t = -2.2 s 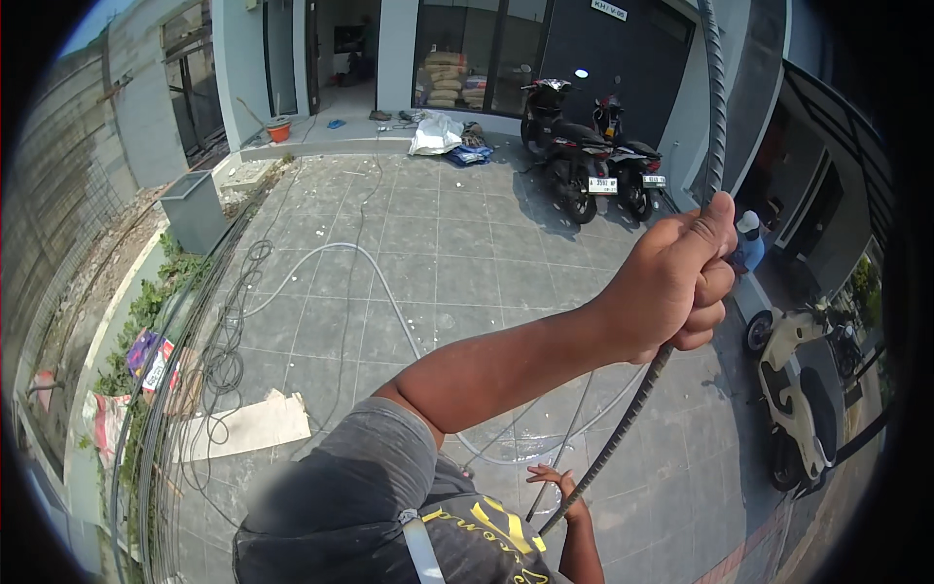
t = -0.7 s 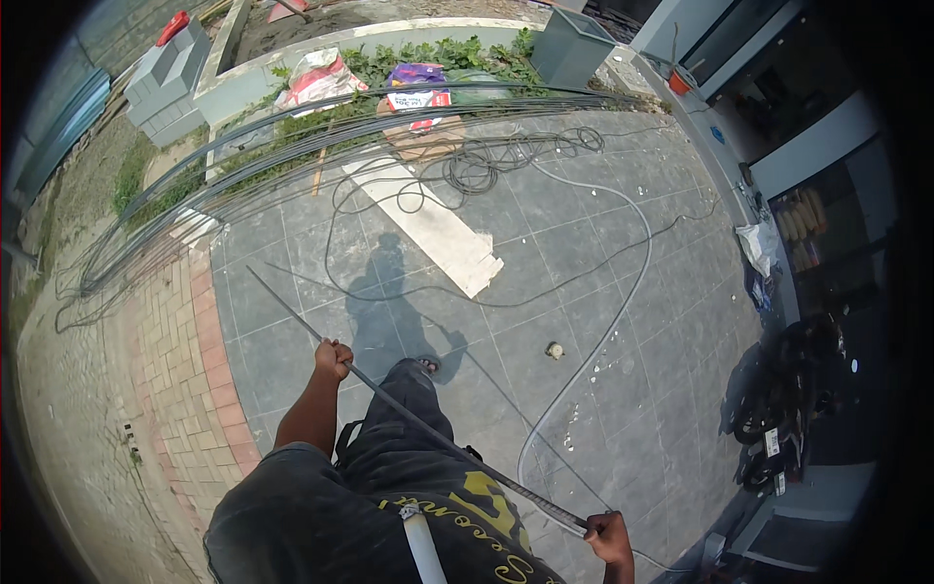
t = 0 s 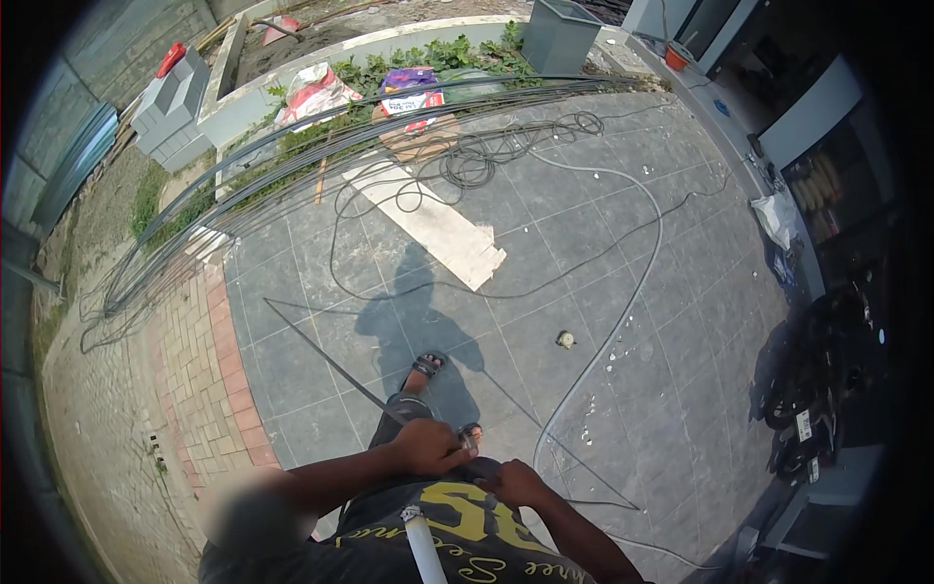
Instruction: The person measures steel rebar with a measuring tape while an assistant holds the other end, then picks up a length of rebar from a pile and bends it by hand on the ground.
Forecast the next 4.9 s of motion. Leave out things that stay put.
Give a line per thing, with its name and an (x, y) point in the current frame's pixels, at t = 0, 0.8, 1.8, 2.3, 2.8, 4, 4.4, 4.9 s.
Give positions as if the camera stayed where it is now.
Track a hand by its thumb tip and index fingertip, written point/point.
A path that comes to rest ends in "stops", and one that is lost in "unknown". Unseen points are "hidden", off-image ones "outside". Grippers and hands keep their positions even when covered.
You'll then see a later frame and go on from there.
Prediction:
long steel rebar: (464, 464) (405, 449) (418, 461) (430, 487) (431, 500) (420, 460) (418, 454) (417, 450)
left hand: (462, 441)/(454, 442) (399, 438)/(383, 436) (417, 452)/(402, 450) (422, 472)/(408, 475) (423, 488)/(412, 490) (408, 448)/(398, 447) (411, 444)/(401, 442) (411, 439)/(402, 437)
right hand: (477, 486)/(502, 491) (418, 460)/(426, 467) (433, 470)/(437, 473) (438, 488)/(448, 498) (438, 502)/(448, 509) (429, 467)/(430, 468) (431, 464)/(431, 466) (428, 461)/(430, 460)

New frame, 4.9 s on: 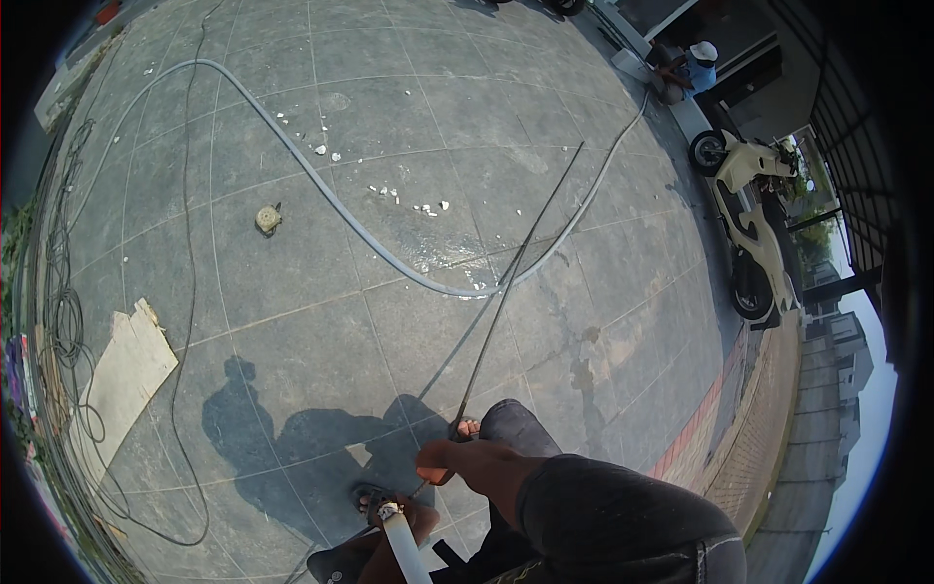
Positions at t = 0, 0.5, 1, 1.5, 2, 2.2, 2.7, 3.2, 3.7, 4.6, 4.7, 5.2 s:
long steel rebar: (419, 489) (415, 485) (412, 484) (409, 479) (411, 478) (407, 479) (404, 474) (398, 469) (396, 471) (396, 468) (394, 467) (377, 462)
left hand: (400, 496)/(399, 505) (399, 492)/(396, 502) (398, 493)/(397, 502) (399, 484)/(398, 493) (402, 482)/(405, 489) (402, 482)/(405, 489) (400, 477)/(402, 484) (395, 472)/(399, 481) (393, 474)/(396, 480) (393, 473)/(395, 479) (390, 473)/(392, 479) (366, 471)/(368, 477)
right hand: (436, 476)/(435, 471) (431, 473)/(434, 470) (428, 470)/(432, 469) (425, 466)/(434, 463) (427, 462)/(437, 458) (426, 462)/(436, 458) (420, 457)/(432, 452) (417, 455)/(431, 448) (414, 458)/(429, 450) (413, 456)/(426, 450) (411, 456)/(423, 450) (386, 450)/(389, 446)

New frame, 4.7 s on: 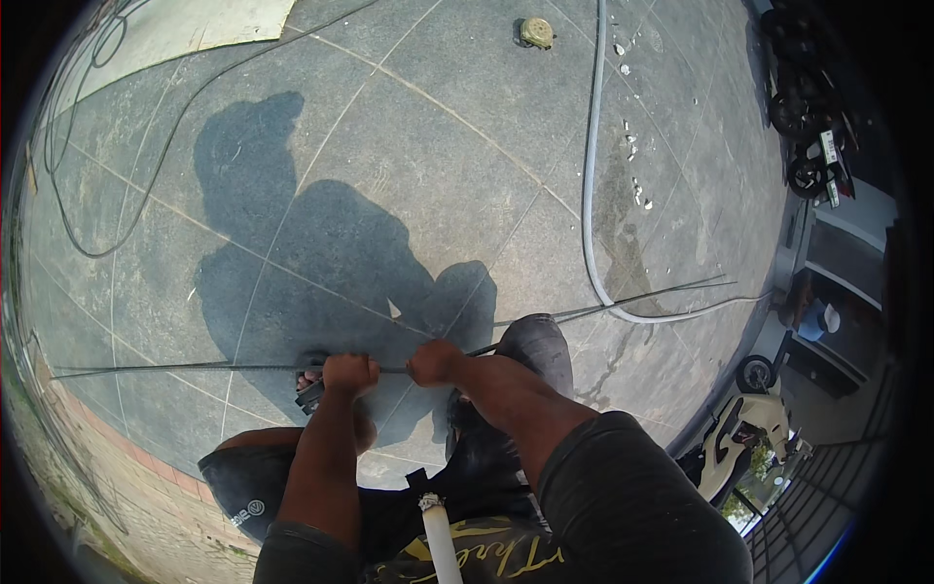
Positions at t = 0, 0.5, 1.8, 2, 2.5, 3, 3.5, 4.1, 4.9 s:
long steel rebar: (394, 371) (379, 348) (784, 240) (784, 240) (784, 240) (784, 240) (784, 240) (784, 240) hidden
left hand: (371, 363)/(363, 368) (350, 341)/(341, 344) (717, 133)/(681, 140) unknown
right hand: (412, 369)/(425, 372) (399, 344)/(402, 340) (738, 471)/(730, 470) (783, 374)/(776, 378) (808, 265)/(795, 280) (837, 109)/(834, 112) (823, 79)/(822, 85) (824, 68)/(811, 71) (804, 58)/(801, 68)

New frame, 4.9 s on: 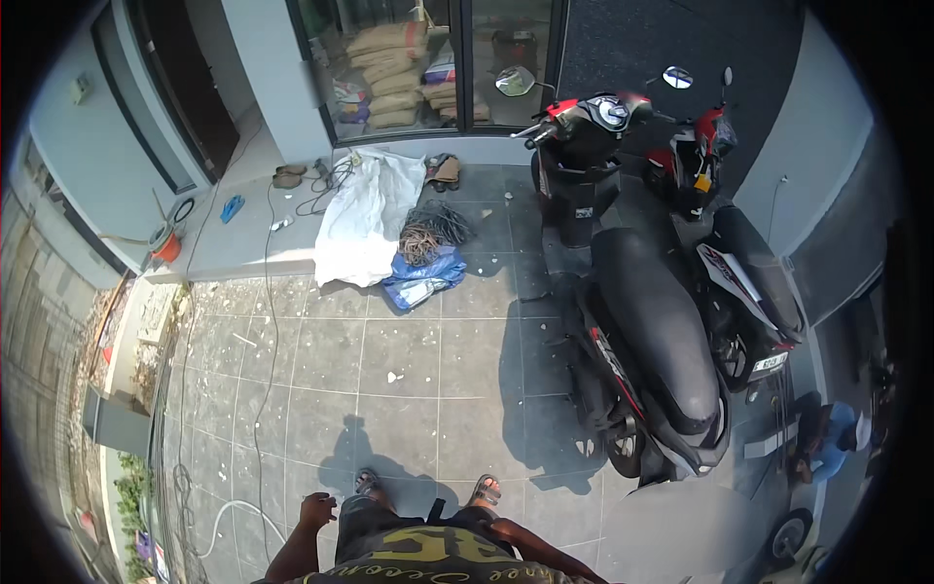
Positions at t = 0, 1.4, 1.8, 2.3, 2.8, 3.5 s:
white cigarette: hidden hidden (147, 428) (111, 364) (98, 356) (83, 345)
left hand: (334, 501)/(331, 497) (194, 471)/(200, 473) (108, 387)/(112, 392) (86, 331)/(88, 334) (99, 364)/(101, 364) (64, 310)/(66, 314)
right hand: (476, 526)/(488, 531) (118, 305)/(122, 301) (163, 312)/(170, 306) (148, 299)/(152, 298) (62, 235)/(62, 231) (66, 201)/(60, 192)

